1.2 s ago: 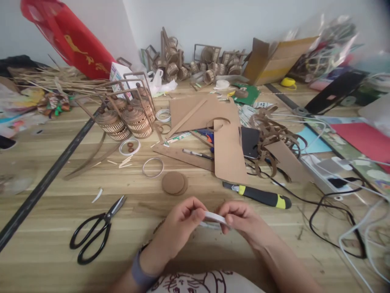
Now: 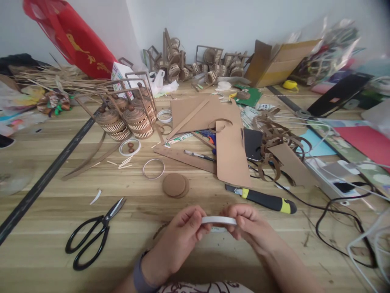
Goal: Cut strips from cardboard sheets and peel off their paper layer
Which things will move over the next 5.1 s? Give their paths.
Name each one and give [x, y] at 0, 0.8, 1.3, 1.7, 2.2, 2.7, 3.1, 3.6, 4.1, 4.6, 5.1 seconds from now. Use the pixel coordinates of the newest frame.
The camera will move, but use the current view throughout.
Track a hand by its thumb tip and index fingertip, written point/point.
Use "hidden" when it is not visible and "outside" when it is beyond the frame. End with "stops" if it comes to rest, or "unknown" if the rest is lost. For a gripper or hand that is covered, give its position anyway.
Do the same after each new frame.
white double-sided tape roll: [218, 224] [217, 217] [215, 208] [218, 208] [226, 201] [234, 190] [224, 197] [213, 201] [233, 194] [245, 197] outside
thin brown cardboard strip: [163, 227] [163, 227] [163, 227] [163, 227] [163, 227] [195, 228] [192, 231] [188, 234] [186, 215] [199, 224] [218, 246]
curved corrugated cardboard strip: [158, 212] [158, 212] [158, 212] [158, 212] [158, 212] [158, 212] [158, 212] [158, 212] [209, 218] [206, 215] [204, 212]
left hand: [201, 211]/[203, 229] [206, 223]/[214, 216] [197, 220]/[215, 218] [202, 222]/[214, 222] [219, 235]/[224, 232] [210, 235]/[212, 223] [209, 237]/[213, 222] [211, 237]/[213, 223] [198, 212]/[202, 207] [185, 220]/[188, 223] [207, 235]/[207, 238]
right hand: [237, 221]/[232, 231] [232, 234]/[224, 236] [221, 228]/[214, 225] [221, 226]/[215, 224] [228, 212]/[220, 208] [234, 204]/[232, 200] [221, 213]/[218, 208] [214, 216]/[210, 209] [235, 206]/[229, 200] [245, 207]/[239, 202] [269, 261]/[270, 264]

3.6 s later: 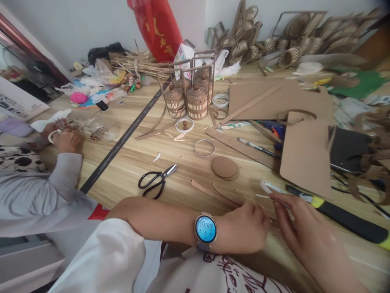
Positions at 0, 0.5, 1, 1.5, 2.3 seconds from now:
white double-sided tape roll: [277, 193] [313, 194] [335, 202] outside [321, 276]
thin brown cardboard strip: [250, 210] [244, 194] [257, 206] [274, 234] [237, 218]
curved corrugated cardboard strip: [214, 197] [268, 205] [263, 204] [257, 202] [257, 202]
left hand: [262, 227]/[264, 216] [249, 200]/[253, 197] [234, 201]/[236, 205] [253, 224]/[252, 227] [212, 208]/[214, 216]
right hand: [277, 208]/[270, 200] [314, 207]/[304, 199] [332, 212]/[321, 205] [383, 277]/[374, 283] [287, 236]/[297, 248]

